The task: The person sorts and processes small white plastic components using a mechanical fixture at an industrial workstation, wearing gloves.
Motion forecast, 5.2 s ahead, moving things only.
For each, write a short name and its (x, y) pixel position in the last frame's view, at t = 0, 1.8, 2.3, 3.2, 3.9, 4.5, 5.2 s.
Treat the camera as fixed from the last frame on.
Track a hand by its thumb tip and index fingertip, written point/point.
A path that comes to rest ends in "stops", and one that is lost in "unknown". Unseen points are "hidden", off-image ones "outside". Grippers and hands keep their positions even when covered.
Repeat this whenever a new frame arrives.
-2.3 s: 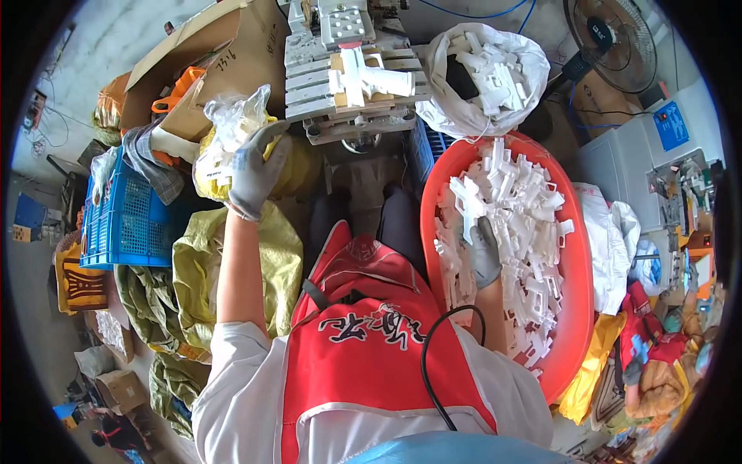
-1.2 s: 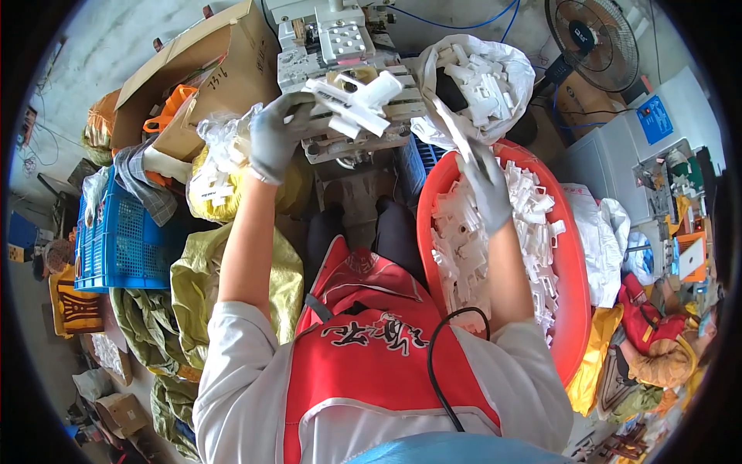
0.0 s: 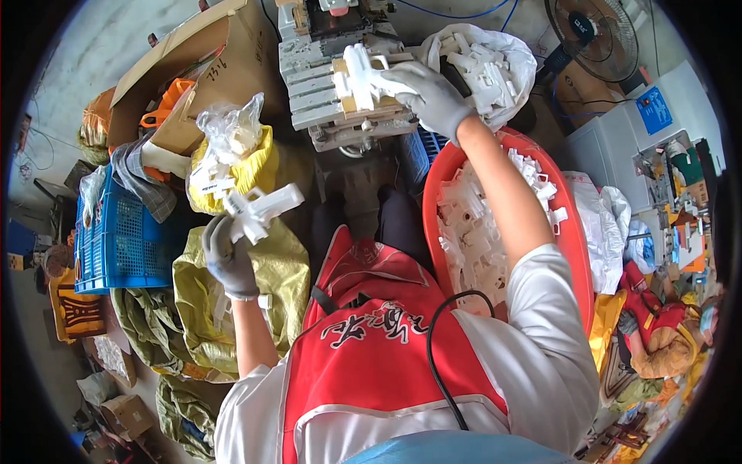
white plastic toy gun shell: (371, 79) (365, 82) (368, 81) (258, 168) hidden hidden hidden
white plastic toy gun shell: hidden hidden (517, 195) (366, 78) (368, 81) (371, 84) (358, 61)
white plastic toy gun shell: hidden hidden hidden hidden (472, 192) (465, 209) (483, 131)
left hand: (236, 234)/(229, 219) (277, 225)/(276, 214) (341, 96)/(340, 73) (249, 204)/(244, 191) (206, 287)/(202, 280) (254, 195)/(253, 184) (325, 80)/(321, 60)
right hand: (403, 94)/(387, 73) (457, 196)/(450, 187) (527, 192)/(524, 177) (400, 91)/(388, 77) (475, 210)/(478, 200) (476, 220)/(466, 214) (494, 156)/(488, 140)

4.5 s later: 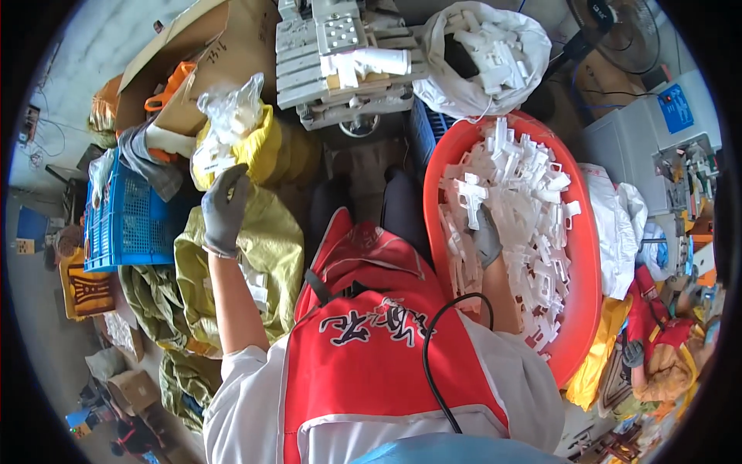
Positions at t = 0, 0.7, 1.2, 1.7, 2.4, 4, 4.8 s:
white plastic toy gun shell: (363, 64) (347, 40) (210, 185) (245, 285) hidden hidden hidden
white plastic toy gun shell: (471, 197) (487, 114) (362, 56) (352, 55) (352, 55) (354, 43) (230, 197)
white plastic toy gun shell: hidden hidden hidden hidden (502, 200) (506, 118) (354, 63)
left hand: (242, 180)/(242, 169) (311, 62)/(306, 41) (206, 222)/(201, 211) (197, 239)/(197, 233) (237, 221)/(239, 214) (317, 68)/(314, 49) (219, 229)/(217, 216)
right hand: (481, 209)/(471, 202) (498, 142)/(492, 125) (394, 66)/(371, 49) (496, 214)/(500, 200) (500, 206)/(511, 197) (537, 144)/(534, 132) (463, 120)/(454, 112)

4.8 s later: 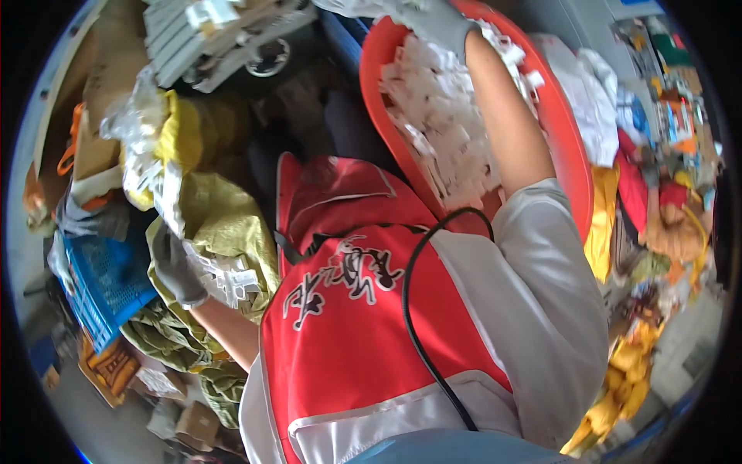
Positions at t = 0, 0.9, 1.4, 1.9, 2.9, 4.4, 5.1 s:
white plastic toy gun shell: (169, 200) (226, 278) hidden hidden hidden hidden hidden
white plastic toy gun shell: (217, 10) (217, 10) (217, 10) (217, 10) (152, 136) hidden hidden
white plastic toy gun shell: hidden (429, 100) (402, 65) (434, 106) outside stops
white plastic toy gun shell: hidden hidden hidden hidden hidden (430, 95) (427, 64)
left hand: (174, 236)/(167, 224) (178, 244)/(176, 235) (180, 218)/(178, 208) (169, 140)/(167, 125) (158, 182)/(147, 175) (160, 151)/(155, 137) (216, 21)/outside
right hand: (392, 15)/(378, 9) (473, 76)/(459, 80) (408, 69)/(420, 51) (448, 103)/(442, 89) outside (455, 113)/(451, 91) (456, 89)/(453, 66)

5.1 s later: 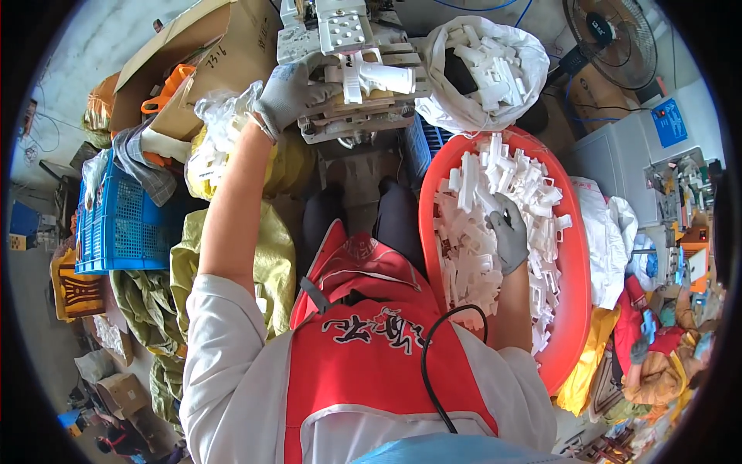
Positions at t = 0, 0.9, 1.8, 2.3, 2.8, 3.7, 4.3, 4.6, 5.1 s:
white plastic toy gun shell: (370, 77) (207, 251) hidden hidden hidden hidden hidden hidden hidden
white plastic toy gun shell: (477, 189) (363, 76) (374, 75) (374, 75) (374, 75) (328, 65) (207, 226) (233, 278) hidden
white plastic toy gun shell: hidden hidden hidden (475, 269) (484, 214) (438, 53) (363, 75) stops
left hand: (336, 87)/(334, 62) (190, 262)/(184, 256) (382, 434)/(396, 429) (322, 190)/(326, 177) (314, 100)/(310, 76) (291, 93)/(285, 74) (193, 254)/(186, 245) (190, 255)/(188, 248) (230, 228)/(232, 218)
right hand: (493, 214)/(496, 194) (413, 78)/(403, 59) (478, 257)/(486, 250) (489, 261)/(483, 261) (496, 238)/(491, 224) (458, 88)/(458, 65) (452, 103)/(445, 84) (476, 227)/(480, 212) (488, 214)/(490, 196)

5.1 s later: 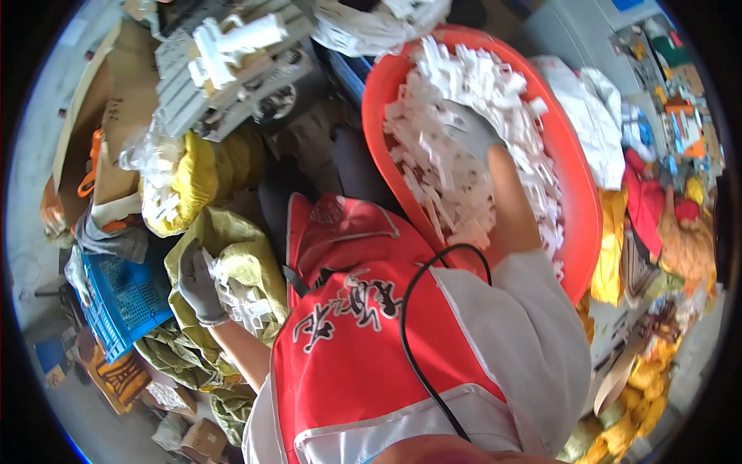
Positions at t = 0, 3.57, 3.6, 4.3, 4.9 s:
blue face mask: hidden (501, 237) (508, 241) (533, 445) (524, 453)
left hand: (196, 254)/(194, 243) (451, 182)/(461, 187) (449, 179)/(459, 184) (412, 206)/(420, 194) (402, 177)/(400, 169)
right hand: (449, 126)/(445, 106) (507, 289)/(498, 276) (523, 295)/(510, 282) (542, 448)/(543, 447) outside

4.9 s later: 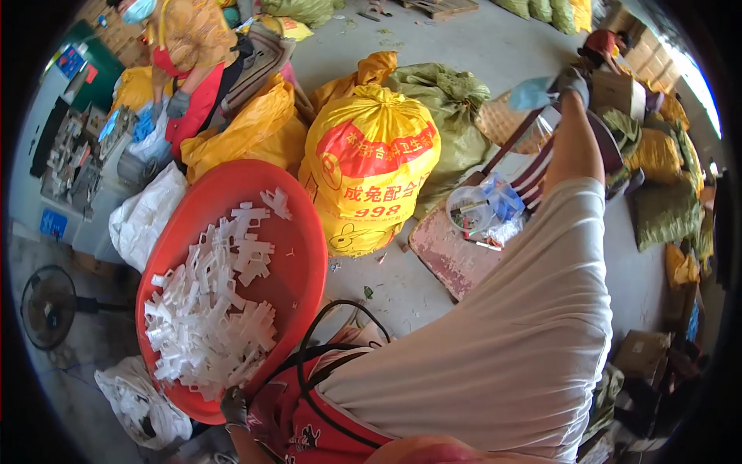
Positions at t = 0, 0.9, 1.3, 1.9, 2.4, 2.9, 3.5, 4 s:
blue face mask: (532, 94) (514, 113) (514, 163) hidden hidden hidden hidden hidden
left hand: (237, 391)/(237, 388) (236, 393)/(231, 389) outside unknown
right hand: (562, 75)/(561, 76) (564, 63)/(575, 65) (257, 230)/(248, 225) (243, 349)/(242, 347) (244, 331)/(237, 323) (242, 356)/(243, 349) (243, 348)/(240, 342) (224, 359)/(224, 355)

